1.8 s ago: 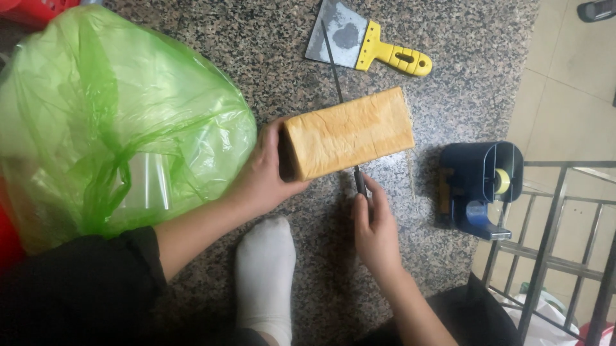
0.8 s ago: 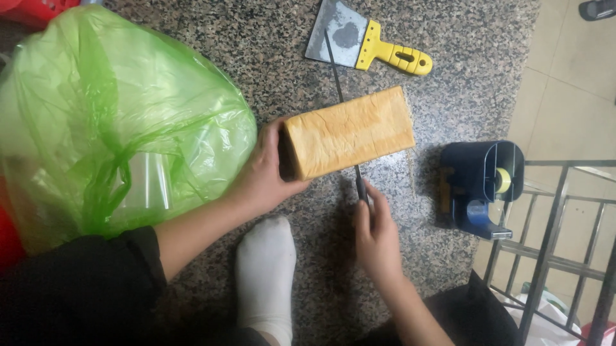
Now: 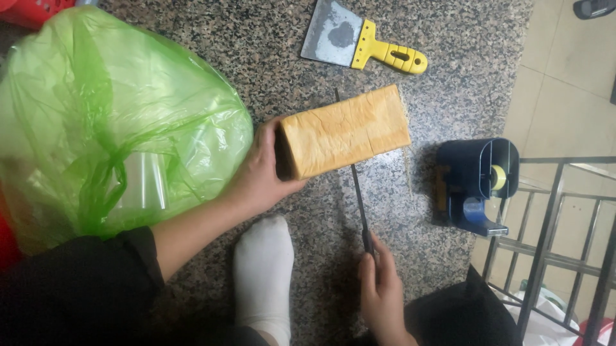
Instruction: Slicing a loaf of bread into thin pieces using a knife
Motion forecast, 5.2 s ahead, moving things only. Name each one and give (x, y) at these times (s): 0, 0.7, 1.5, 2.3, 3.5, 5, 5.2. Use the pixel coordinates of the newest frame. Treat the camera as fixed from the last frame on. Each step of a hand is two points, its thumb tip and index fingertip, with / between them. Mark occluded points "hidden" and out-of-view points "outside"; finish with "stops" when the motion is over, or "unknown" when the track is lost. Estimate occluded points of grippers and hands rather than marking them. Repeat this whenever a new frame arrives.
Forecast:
long bread knife with dark handle: (357, 187) (349, 146) (345, 128) (355, 172) (353, 162) (348, 140) (355, 169)
right hand: (366, 261)/(370, 237) (357, 220)/(362, 196) (357, 201)/(360, 177) (362, 242)/(367, 218) (362, 234)/(367, 208) (359, 212)/(364, 187) (365, 241)/(368, 215)

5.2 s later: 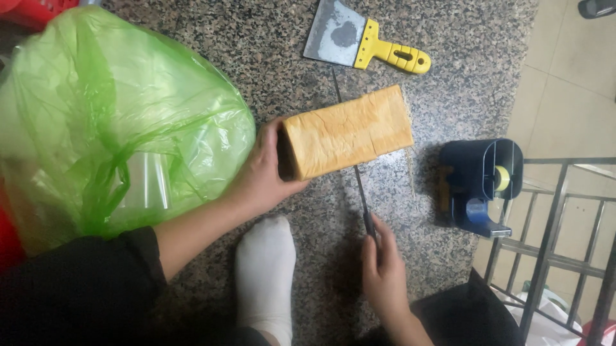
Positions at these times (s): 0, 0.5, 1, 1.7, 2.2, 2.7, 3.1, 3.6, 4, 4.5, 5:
long bread knife with dark handle: (357, 170) (354, 159) (354, 155) (351, 138) (359, 175) (351, 143) (354, 157) (357, 167) (347, 130) (361, 181) (347, 129)
right hand: (368, 242)/(370, 216) (365, 229)/(367, 205) (365, 227)/(367, 202) (361, 210)/(365, 184) (372, 247)/(375, 221) (363, 213)/(366, 189) (367, 228)/(367, 204) (370, 239)/(372, 214) (360, 201)/(362, 179) (372, 253)/(377, 228) (361, 201)/(365, 179)

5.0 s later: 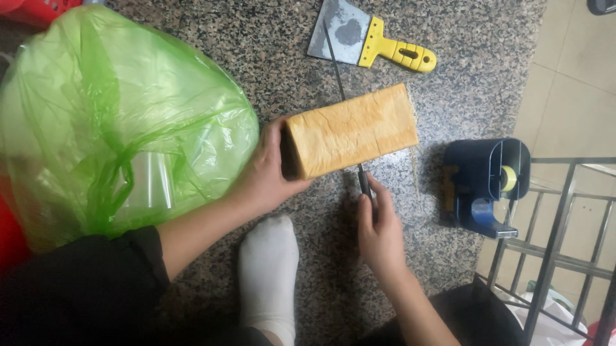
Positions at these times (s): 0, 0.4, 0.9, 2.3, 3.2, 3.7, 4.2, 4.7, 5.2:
long bread knife with dark handle: (350, 127) (364, 184) (351, 133) (357, 152) (353, 133) (357, 159) (356, 150) (360, 172) (357, 158)
right hand: (364, 200)/(367, 177) (376, 260)/(379, 235) (361, 203)/(364, 179) (366, 220)/(368, 196) (364, 205)/(365, 179) (370, 230)/(372, 204) (367, 223)/(372, 196) (368, 244)/(373, 218) (368, 233)/(372, 207)

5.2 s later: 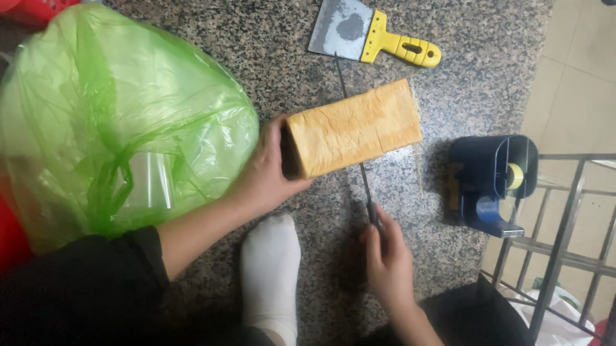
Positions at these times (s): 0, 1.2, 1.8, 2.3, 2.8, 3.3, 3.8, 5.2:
long bread knife with dark handle: (361, 158) (366, 181) (353, 122) (365, 170) (352, 121) (366, 174) (352, 121) (379, 242)
right hand: (371, 233)/(376, 207) (377, 254)/(381, 230) (367, 198)/(370, 174) (378, 246)/(382, 219) (365, 197)/(371, 169) (378, 249)/(381, 222) (365, 195)/(370, 168) (360, 310)/(379, 282)

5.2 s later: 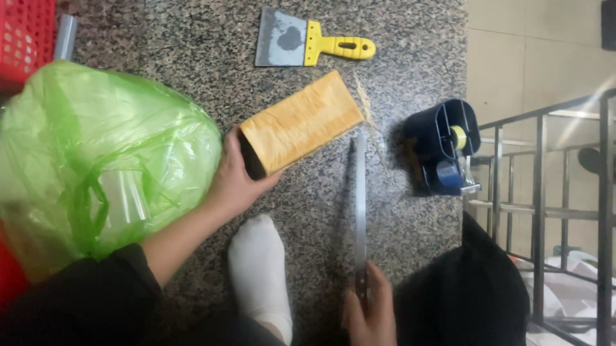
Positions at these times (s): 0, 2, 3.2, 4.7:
long bread knife with dark handle: (360, 229) hidden (376, 242) (326, 250)
golden rectangular loaf of bread: (299, 124) (280, 153) (297, 178) (290, 159)
left hand: (279, 174)/(239, 121) (368, 220)/(367, 194) (273, 278)/(257, 232) (267, 221)/(232, 177)
right hand: (352, 297)/(367, 267) (315, 298)/(318, 294) (378, 283)/(382, 273) (338, 325)/(346, 306)

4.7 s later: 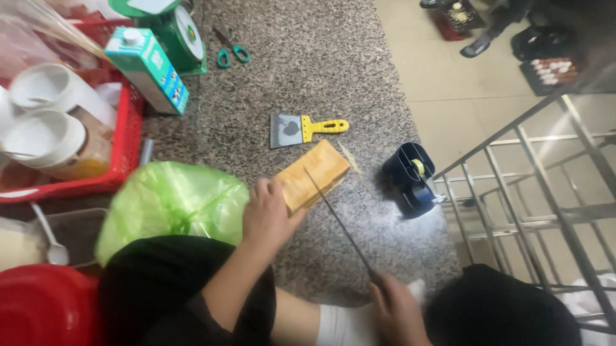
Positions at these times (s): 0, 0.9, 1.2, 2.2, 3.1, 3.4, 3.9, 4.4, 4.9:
long bread knife with dark handle: (348, 235) (330, 207) (303, 173) (291, 155) (315, 187) (318, 187) (290, 164) (311, 192) (290, 166)
golden rectangular loaf of bread: (309, 177) (302, 168) (302, 166) (300, 171) (302, 165) stops
left hand: (302, 210)/(276, 185) (292, 197)/(269, 157) stops
right hand: (372, 291)/(375, 276) (351, 262)/(354, 245) (324, 219)/(328, 204) (314, 198)/(316, 186) (334, 238)/(335, 217) (340, 235)/(341, 213) (310, 205)/(309, 185) (334, 235)/(331, 216) (313, 204)/(310, 186)

